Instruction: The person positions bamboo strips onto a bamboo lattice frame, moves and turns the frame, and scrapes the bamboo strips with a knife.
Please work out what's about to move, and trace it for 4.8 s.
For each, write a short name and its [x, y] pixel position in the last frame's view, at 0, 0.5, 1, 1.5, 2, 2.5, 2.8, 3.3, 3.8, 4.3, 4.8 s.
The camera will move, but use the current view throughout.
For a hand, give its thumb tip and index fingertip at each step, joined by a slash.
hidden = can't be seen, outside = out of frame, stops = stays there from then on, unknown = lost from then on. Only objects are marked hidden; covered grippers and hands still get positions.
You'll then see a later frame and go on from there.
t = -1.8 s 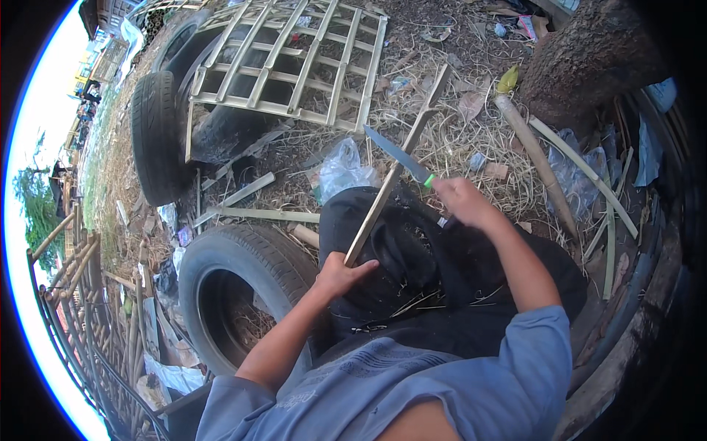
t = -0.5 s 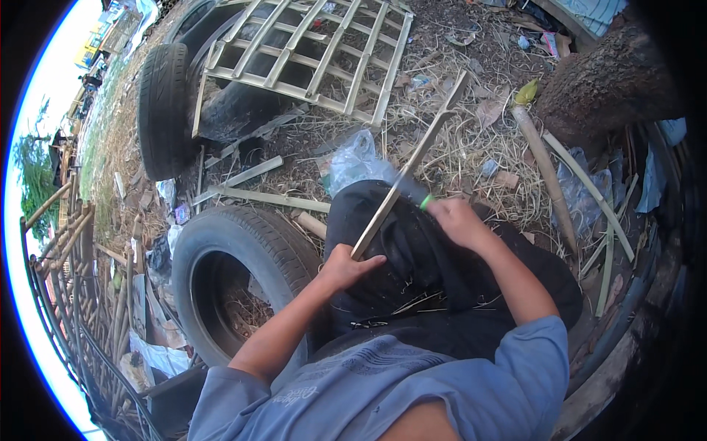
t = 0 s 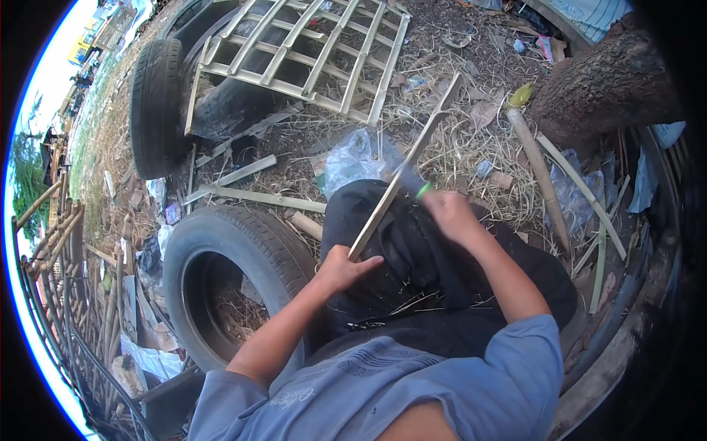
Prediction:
long flat bamboo strip: [405, 168] [406, 166] [406, 161] [405, 163] [405, 160] [403, 161] [404, 159] [419, 158] [359, 171] [406, 234] [363, 221]
knife with green handle: [418, 184] [416, 179] [418, 187] [403, 204] [399, 206] [400, 217] [407, 202] [434, 181] [447, 189] [446, 211] [380, 215]
left hand: [381, 261]/[362, 271] [380, 260]/[362, 269] [380, 255]/[361, 268] [380, 257]/[361, 267] [379, 258]/[363, 265] [380, 257]/[363, 266] [378, 257]/[360, 267] [403, 267]/[411, 281] [358, 238]/[367, 212] [379, 249]/[371, 234] [373, 227]/[363, 242]
right hand: [425, 195]/[431, 206] [421, 194]/[428, 207] [422, 203]/[427, 219] [410, 212]/[418, 221] [412, 213]/[419, 230] [414, 217]/[421, 225] [417, 212]/[423, 224] [401, 228]/[412, 226] [441, 247]/[448, 238] [465, 241]/[468, 228] [397, 230]/[410, 230]

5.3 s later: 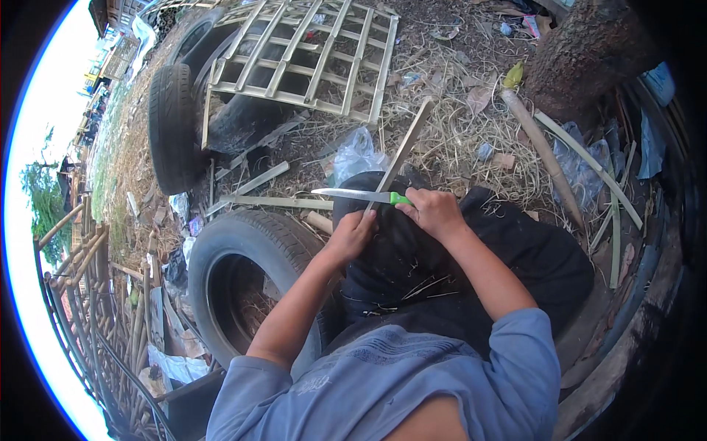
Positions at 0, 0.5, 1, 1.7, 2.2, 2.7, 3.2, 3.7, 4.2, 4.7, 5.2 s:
long flat bamboo strip: [370, 208] [370, 209] [374, 201] [377, 201] [375, 189] [368, 191] [362, 188] [361, 183] [367, 185] [370, 190] [373, 194]
knife with green handle: [383, 197] [462, 119] [388, 190] [459, 113] [430, 151] [391, 180] [410, 152] [406, 163] [400, 153] [390, 173] [460, 109]
left hand: [374, 210]/[374, 230] [375, 212]/[377, 234] [373, 206]/[376, 228] [375, 208]/[378, 232] [367, 205]/[373, 229] [358, 203]/[361, 231] [358, 197]/[356, 224] [356, 198]/[357, 224] [362, 198]/[360, 226] [362, 204]/[361, 229] [365, 200]/[366, 227]
right hand: [399, 205]/[415, 200] [471, 135]/[483, 146] [403, 195]/[423, 189] [467, 126]/[486, 132] [442, 146]/[454, 153] [405, 185]/[425, 183] [421, 156]/[441, 143] [415, 175]/[434, 170] [419, 146]/[436, 139] [409, 169]/[426, 164] [462, 123]/[479, 129]

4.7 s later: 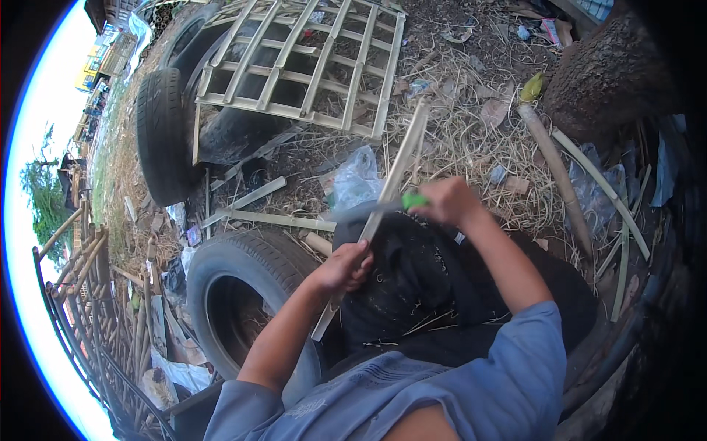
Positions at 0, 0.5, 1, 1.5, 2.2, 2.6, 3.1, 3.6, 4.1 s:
long flat bamboo strip: [373, 223] [377, 228] [398, 224] [373, 231] [376, 236] [376, 234] [374, 226] [384, 215] [376, 227]
knife with green handle: [395, 203] [477, 131] [453, 150] [449, 173] [447, 173] [447, 172] [444, 173] [424, 166] [423, 182]
left hand: [364, 238]/[363, 265] [368, 234]/[369, 262] [393, 229]/[393, 247] [262, 182]/[245, 184] [267, 178]/[248, 179] [267, 181]/[244, 178] [268, 182]/[245, 173] [362, 262]/[354, 273] [357, 258]/[356, 281]
right hand: [417, 200]/[436, 192] [479, 149]/[496, 155] [413, 189]/[432, 196] [405, 209]/[423, 209] [404, 212]/[423, 209] [404, 211]/[422, 209] [398, 207]/[415, 207] [404, 203]/[418, 207] [434, 199]/[433, 212]

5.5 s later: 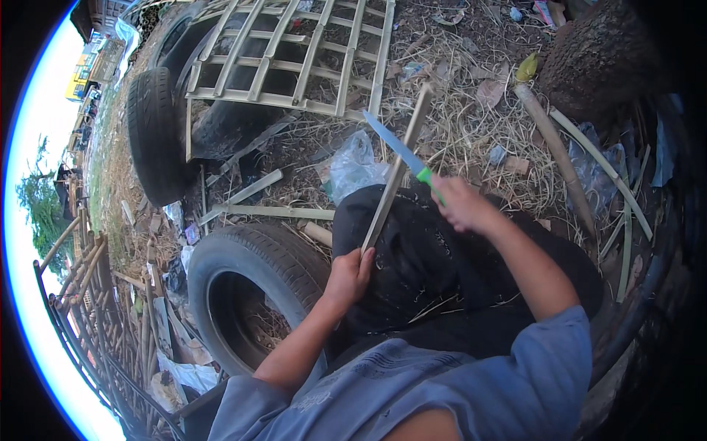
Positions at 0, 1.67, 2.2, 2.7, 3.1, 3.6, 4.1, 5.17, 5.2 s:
long flat bamboo strip: [386, 204] [387, 203] [385, 201] [386, 204] [386, 207] [387, 205] [389, 175] [419, 193] [408, 184]
knife with green handle: [416, 166] [409, 186] [402, 203] [410, 200] [407, 205] [409, 209] [438, 200] [458, 164] [454, 166]
left hand: [371, 250]/[366, 264] [373, 247]/[368, 260] [373, 248]/[368, 260] [373, 250]/[368, 258] [373, 250]/[368, 258] [372, 249]/[368, 254] [394, 234]/[398, 238] [358, 237]/[348, 233] [359, 236]/[350, 242]
right hand: [435, 173]/[443, 202] [429, 195]/[433, 207] [425, 208]/[434, 217] [432, 205]/[439, 218] [425, 212]/[433, 224] [425, 215]/[436, 230] [418, 248]/[431, 244] [478, 205]/[482, 187] [475, 209]/[479, 193]

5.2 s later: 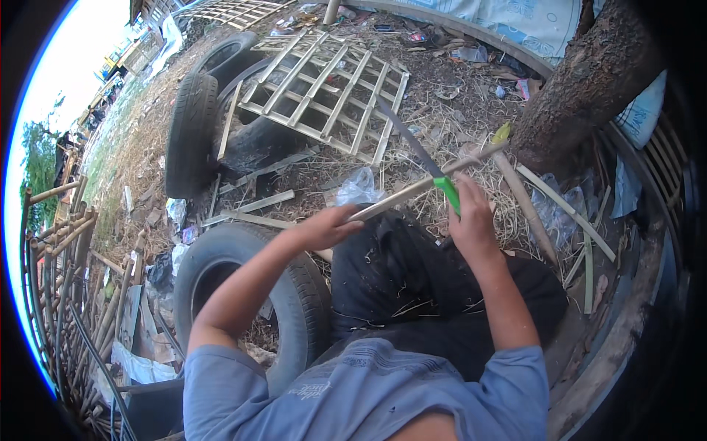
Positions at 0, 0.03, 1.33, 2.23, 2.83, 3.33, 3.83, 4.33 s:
long flat bamboo strip: [409, 192] [402, 192] [385, 213] [379, 205] [393, 212] [392, 216] [397, 209] [396, 203]
knife with green handle: [435, 172] [433, 175] [443, 177] [441, 174] [387, 227] [425, 187] [439, 172] [427, 180]
left hand: [362, 224]/[353, 223] [362, 225]/[353, 232] [363, 242]/[360, 264] [359, 238]/[367, 262] [373, 251]/[369, 259] stops
right hand: [448, 201]/[450, 186] [446, 206]/[448, 193] [450, 185]/[463, 187] [445, 190]/[453, 183] [396, 233]/[415, 236] [429, 194]/[448, 198] [438, 187]/[454, 192] [429, 189]/[444, 197]

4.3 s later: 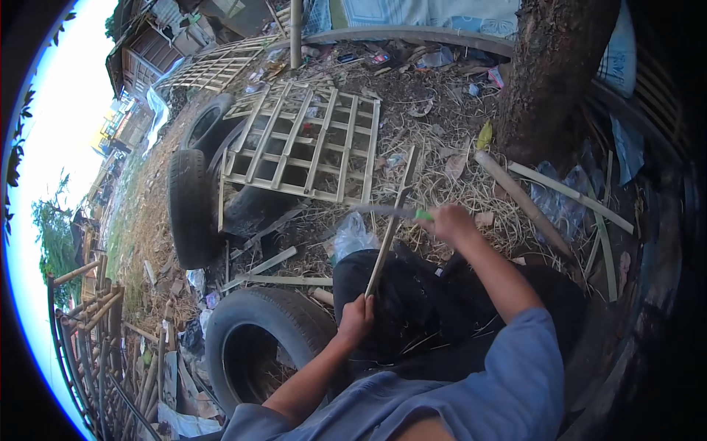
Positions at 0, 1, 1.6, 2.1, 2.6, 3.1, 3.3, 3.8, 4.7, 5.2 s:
long flat bamboo strip: [386, 245] [389, 245] [388, 243] [399, 242] [394, 241] [389, 242] [389, 247] [405, 244] [410, 246] [371, 237]
knife with green handle: [411, 214] [425, 202] [408, 218] [427, 205] [415, 222] [437, 233] [404, 247] [428, 215] [418, 239] [408, 262]
left hand: [370, 295]/[368, 304] [373, 294]/[370, 304] [373, 297]/[370, 306] [377, 296]/[372, 304] [376, 296]/[372, 304] [372, 293]/[371, 306] [370, 291]/[375, 305] [375, 291]/[381, 319] [365, 290]/[364, 271] [317, 269]/[318, 267]
right hand: [413, 224]/[434, 225] [429, 212]/[449, 212] [413, 224]/[427, 227] [430, 217]/[445, 225] [416, 233]/[421, 237] [435, 243]/[438, 246] [401, 256]/[410, 255] [408, 242]/[412, 241] [411, 267]/[412, 268] [412, 285]/[419, 276]

